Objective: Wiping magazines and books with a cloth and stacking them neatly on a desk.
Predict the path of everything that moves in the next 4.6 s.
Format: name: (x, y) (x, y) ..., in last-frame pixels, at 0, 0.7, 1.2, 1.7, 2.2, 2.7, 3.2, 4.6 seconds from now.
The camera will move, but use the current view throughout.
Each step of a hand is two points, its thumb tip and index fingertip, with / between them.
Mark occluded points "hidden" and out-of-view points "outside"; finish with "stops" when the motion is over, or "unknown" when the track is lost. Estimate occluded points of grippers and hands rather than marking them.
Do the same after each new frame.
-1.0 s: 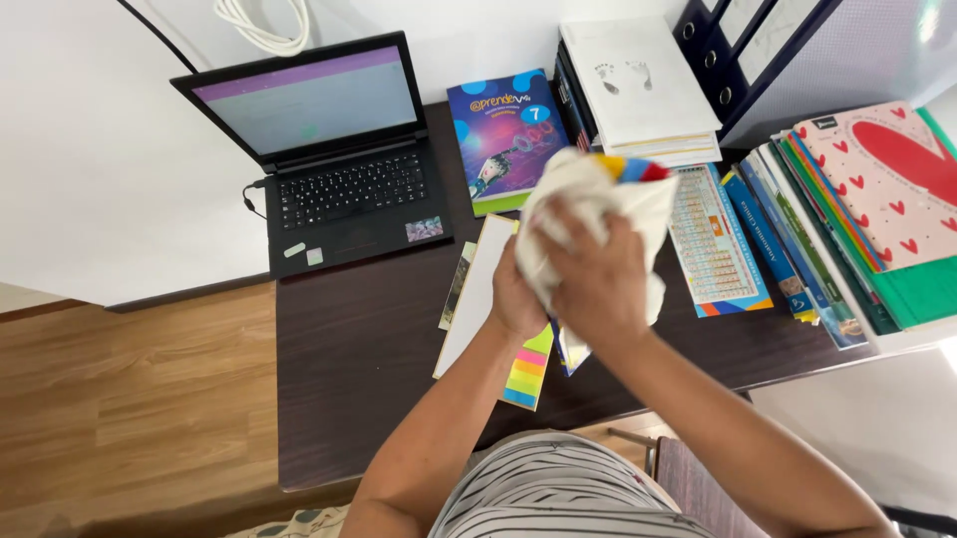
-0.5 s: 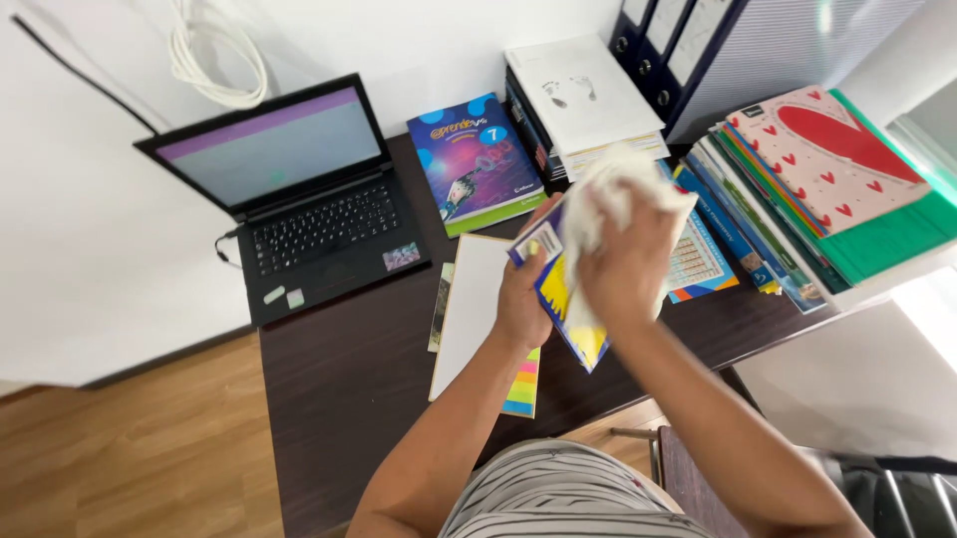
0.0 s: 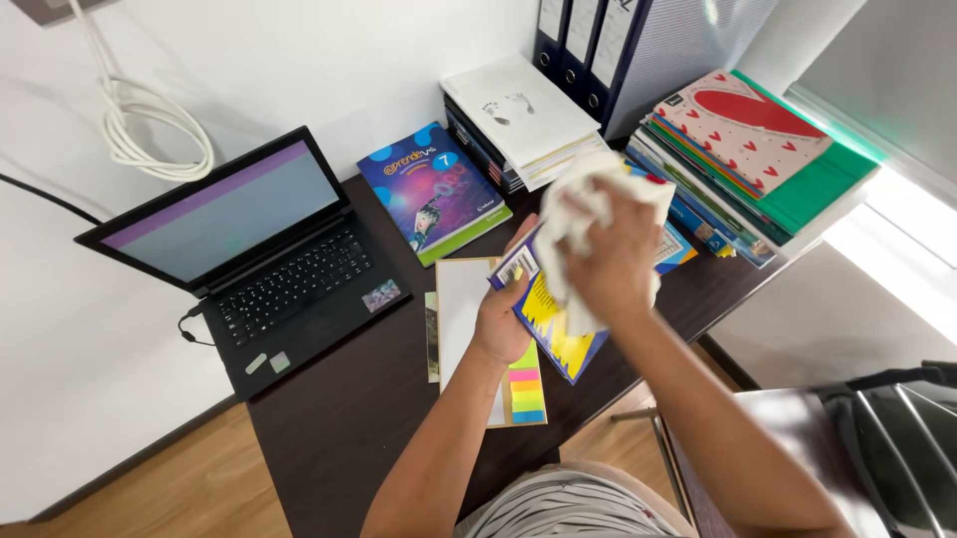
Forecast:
white cleaning cloth: (601, 232) (702, 292) (670, 236) (647, 230) (607, 285) (579, 285) stops
blue and yellow book with hat cover: (565, 291) (577, 277) (625, 270) (641, 187) (614, 162) (679, 159) (736, 131) (725, 123)
left hand: (525, 267)/(533, 219) (520, 248)/(543, 247) (595, 263)/(592, 222) (581, 214)/(624, 196) (575, 162)/(550, 128) (633, 212)/(617, 220) (677, 153)/(665, 139) (655, 119)/(651, 104)
right hand: (566, 241)/(574, 210) (665, 311)/(667, 303) (650, 232)/(678, 185) (623, 263)/(611, 203) (632, 233)/(636, 208) (724, 203)/(728, 181) (792, 141)/(796, 125) (733, 174)/(756, 128)

